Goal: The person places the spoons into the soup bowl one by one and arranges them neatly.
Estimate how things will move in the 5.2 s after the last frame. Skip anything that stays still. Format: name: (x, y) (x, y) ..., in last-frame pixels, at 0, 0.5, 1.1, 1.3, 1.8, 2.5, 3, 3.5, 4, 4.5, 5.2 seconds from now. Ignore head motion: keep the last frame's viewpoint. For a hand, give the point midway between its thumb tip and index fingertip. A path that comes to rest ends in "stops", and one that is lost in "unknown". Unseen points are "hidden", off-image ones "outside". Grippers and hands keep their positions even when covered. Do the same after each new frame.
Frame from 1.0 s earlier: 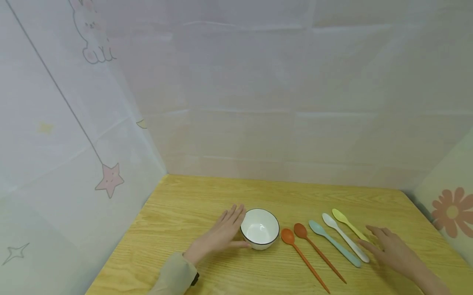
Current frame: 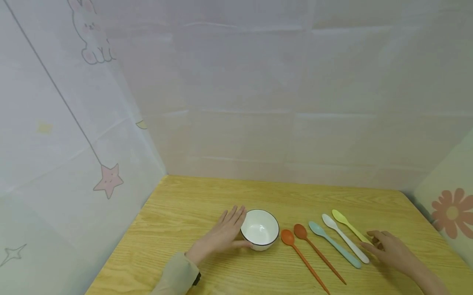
yellow plastic spoon: (352, 227) (352, 227) (351, 227) (351, 228) (351, 228) (349, 225) (339, 222) (329, 221) (320, 220) (310, 220) (300, 222)
right hand: (370, 239) (371, 244) (372, 246) (372, 245) (373, 245) (373, 242) (362, 237) (353, 235) (344, 234) (334, 234) (325, 236)

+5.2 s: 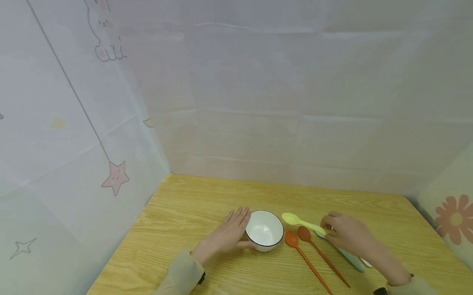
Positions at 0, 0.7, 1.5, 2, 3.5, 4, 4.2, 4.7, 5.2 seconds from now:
yellow plastic spoon: (305, 224) (297, 221) (285, 227) (278, 231) (272, 238) stops
right hand: (329, 238) (321, 235) (308, 238) (301, 240) (290, 247) (289, 247) (289, 245) (293, 235) (302, 227)

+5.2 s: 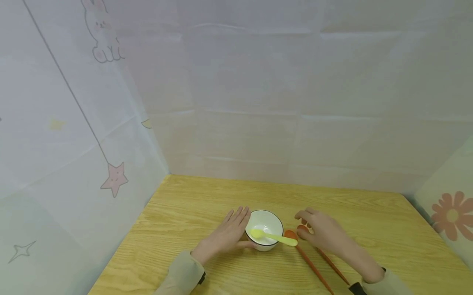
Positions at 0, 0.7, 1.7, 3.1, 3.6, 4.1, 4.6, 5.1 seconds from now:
right hand: (302, 226) (324, 224) (352, 236) (363, 245) (364, 250) (363, 253) stops

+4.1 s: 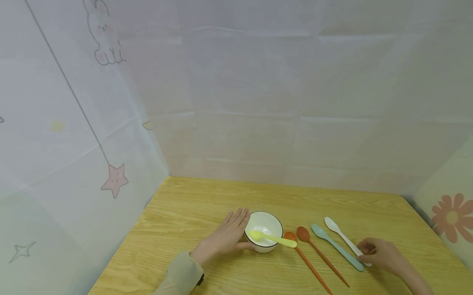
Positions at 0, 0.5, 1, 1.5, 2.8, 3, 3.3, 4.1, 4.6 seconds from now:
white plastic spoon: (347, 240) (347, 240) (347, 239) (347, 239) (338, 230) (335, 227) (329, 224) (314, 218) hidden
right hand: (363, 254) (363, 255) (363, 255) (364, 255) (358, 243) (355, 240) (351, 237) (337, 232) unknown

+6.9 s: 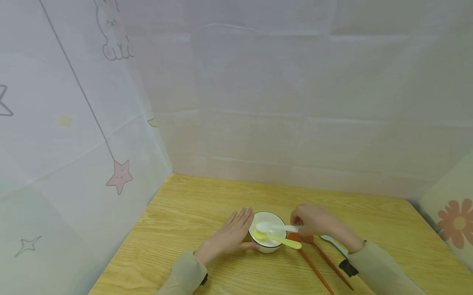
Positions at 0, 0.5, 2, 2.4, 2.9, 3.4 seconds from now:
right hand: (303, 233) (300, 233) (296, 240) (295, 238) (302, 234) unknown

